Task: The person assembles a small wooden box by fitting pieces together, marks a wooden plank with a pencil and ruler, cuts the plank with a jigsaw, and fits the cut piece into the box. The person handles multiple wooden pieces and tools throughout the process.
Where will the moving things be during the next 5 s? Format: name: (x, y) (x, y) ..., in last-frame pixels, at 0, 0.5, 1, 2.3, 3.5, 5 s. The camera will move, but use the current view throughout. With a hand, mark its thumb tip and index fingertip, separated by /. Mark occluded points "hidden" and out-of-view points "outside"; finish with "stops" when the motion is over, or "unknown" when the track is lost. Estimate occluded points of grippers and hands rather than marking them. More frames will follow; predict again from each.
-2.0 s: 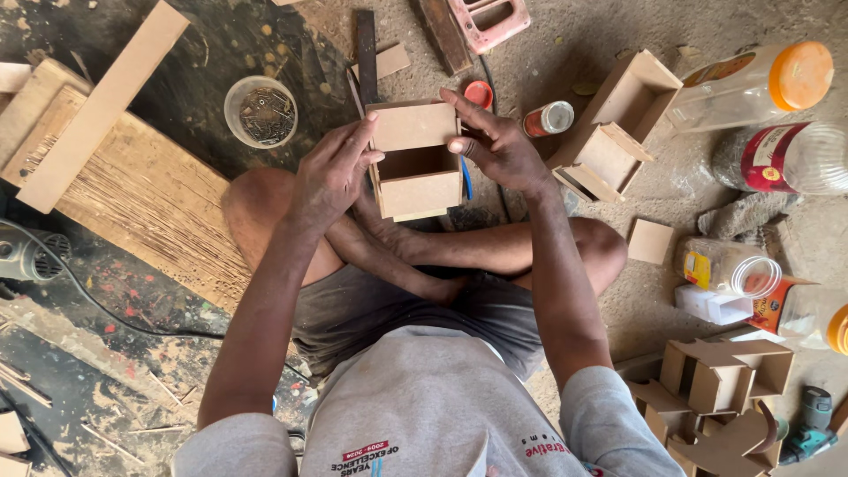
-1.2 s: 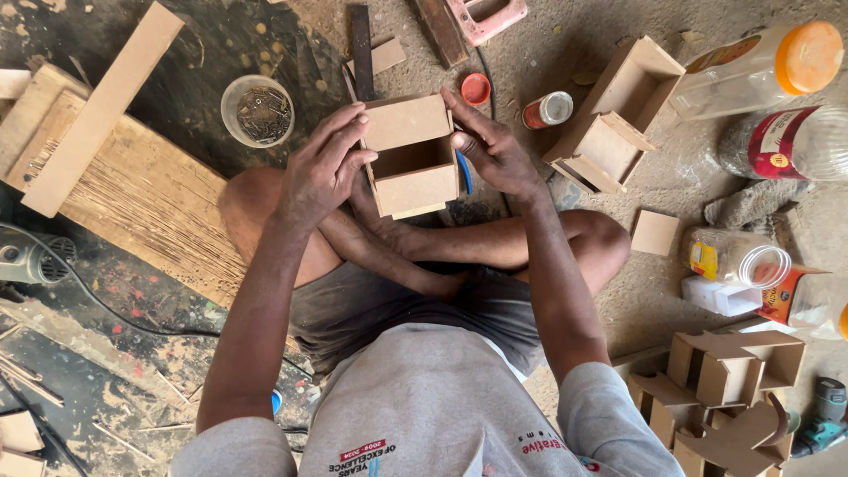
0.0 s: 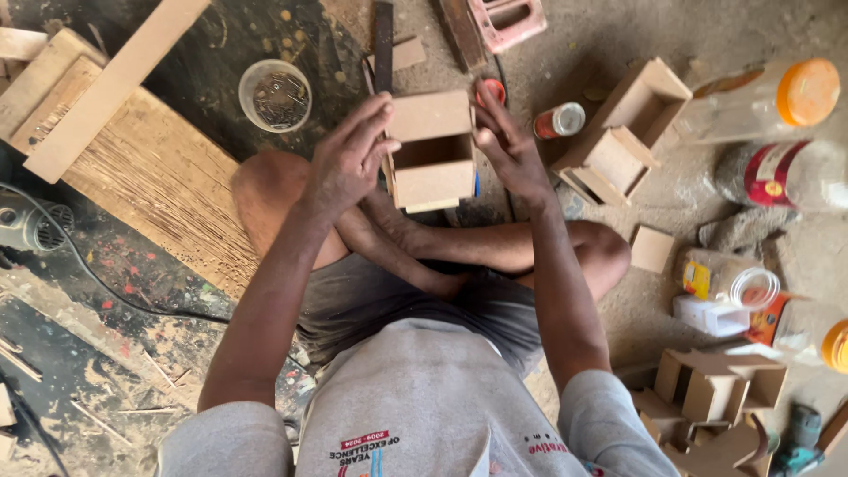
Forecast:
small open wooden box: (432, 162) (435, 192) (422, 179) (419, 167) (419, 157) (409, 163)
small rectangular wooden panel: (428, 115) (443, 166) (441, 176) (415, 130) stops
pink pencil: (367, 78) (367, 78) (366, 94) (494, 100) (482, 112) (418, 152)
left hand: (401, 143)/(395, 110) (420, 196)/(408, 163) (400, 213)/(402, 175) (385, 162)/(378, 128) (384, 149)/(374, 112) (390, 160)/(337, 101)
right hand: (478, 133)/(486, 84) (459, 113)/(459, 91) (377, 133)/(403, 123) (489, 118)/(493, 92) (468, 112)/(467, 101) (419, 150)/(420, 141)

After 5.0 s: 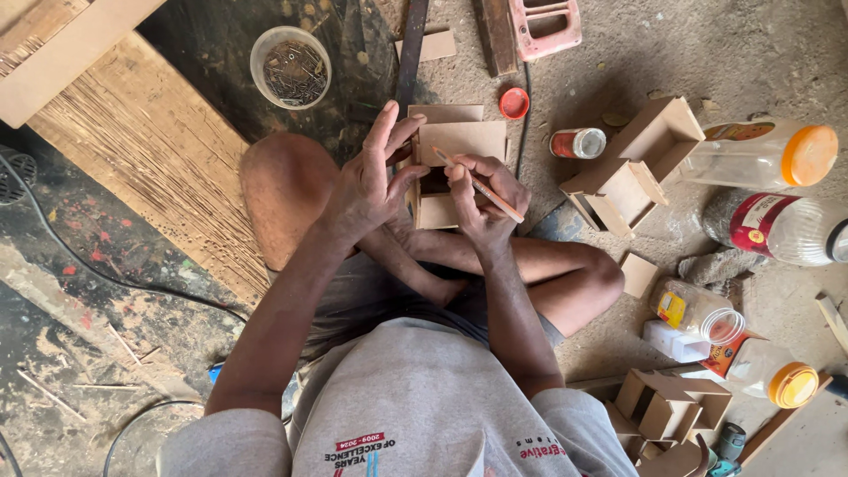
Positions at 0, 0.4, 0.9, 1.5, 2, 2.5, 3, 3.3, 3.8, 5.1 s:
pink pencil: (481, 187) (476, 186) (472, 188) (470, 184) (473, 182) (477, 179) (475, 179) (473, 181) (498, 197) (516, 185)
left hand: (425, 170)/(389, 106) (426, 173)/(392, 110) (425, 176)/(390, 114) (422, 175)/(390, 113) (422, 175)/(388, 111) (423, 174)/(387, 112) (422, 172)/(387, 112) (424, 173)/(390, 112) (423, 175)/(388, 111) (412, 168)/(410, 145)
right hand: (458, 166)/(460, 157) (455, 168)/(455, 161) (450, 170)/(451, 161) (451, 163)/(450, 156) (453, 161)/(454, 153) (458, 158)/(456, 150) (458, 159)/(456, 153) (455, 162)/(454, 155) (485, 173)/(480, 163) (487, 167)/(498, 135)

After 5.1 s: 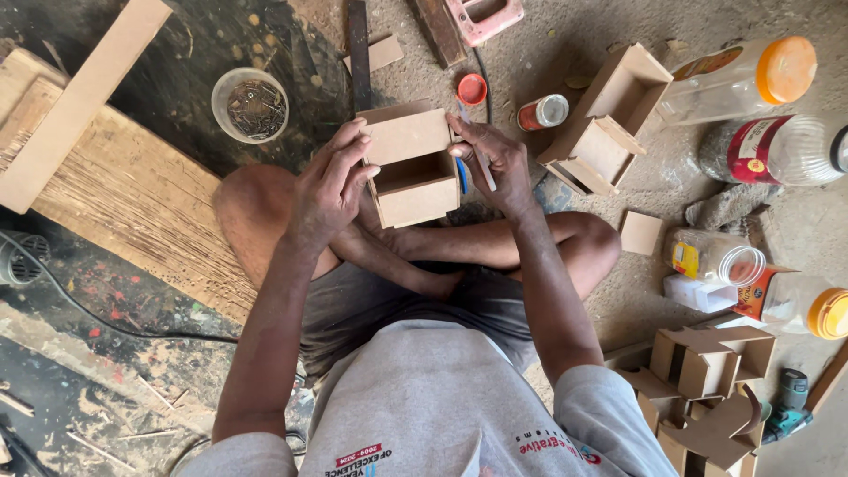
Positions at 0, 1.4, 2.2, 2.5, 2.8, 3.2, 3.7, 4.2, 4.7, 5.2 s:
pink pencil: (481, 162) (496, 91) stops
right hand: (450, 150)/(452, 117) (463, 116)/(454, 111) (463, 115)/(449, 113) (462, 115)/(451, 111) (464, 114)/(453, 110) (466, 115)/(457, 113) (467, 114)/(456, 111) (468, 115)/(457, 113) (464, 111)/(454, 107) (463, 109)/(452, 107)

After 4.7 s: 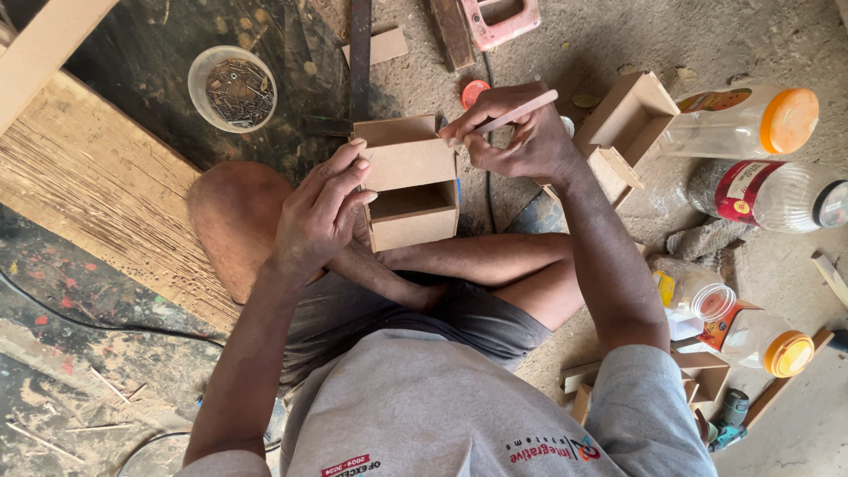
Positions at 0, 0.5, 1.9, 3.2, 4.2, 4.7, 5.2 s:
pink pencil: (502, 119) (502, 120) (505, 128) (517, 142) (511, 140) stops

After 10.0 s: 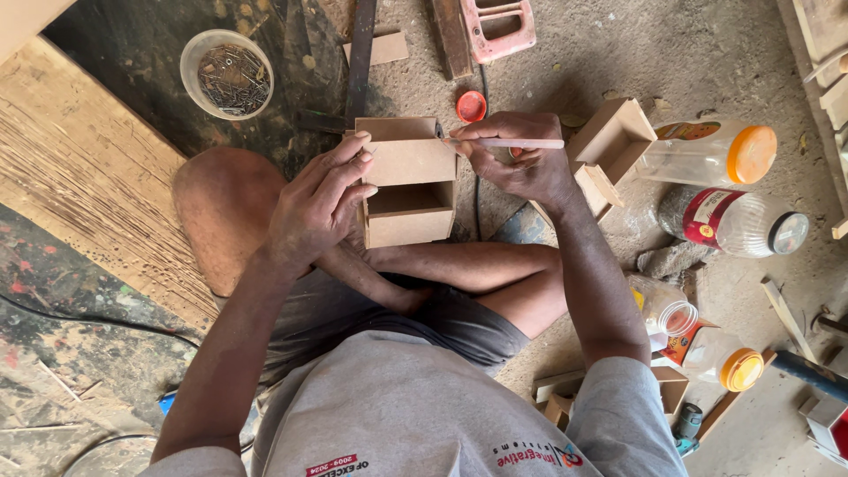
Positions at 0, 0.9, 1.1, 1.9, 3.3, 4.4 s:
small rectangular wooden panel: (409, 162) (407, 163) (406, 163) (404, 165) (398, 159) (398, 138)
pink pencil: (504, 142) (507, 143) (510, 145) (497, 146) (476, 206) (462, 187)
left hand: (375, 186)/(370, 158) (372, 187)/(367, 159) (372, 189)/(367, 161) (366, 187)/(362, 164) (360, 183)/(356, 160) (359, 163)/(355, 138)
right hand: (468, 145)/(460, 132) (470, 148)/(467, 140) (474, 151)/(472, 146) (462, 149)/(456, 140) (450, 188)/(453, 157) (440, 164)/(447, 132)

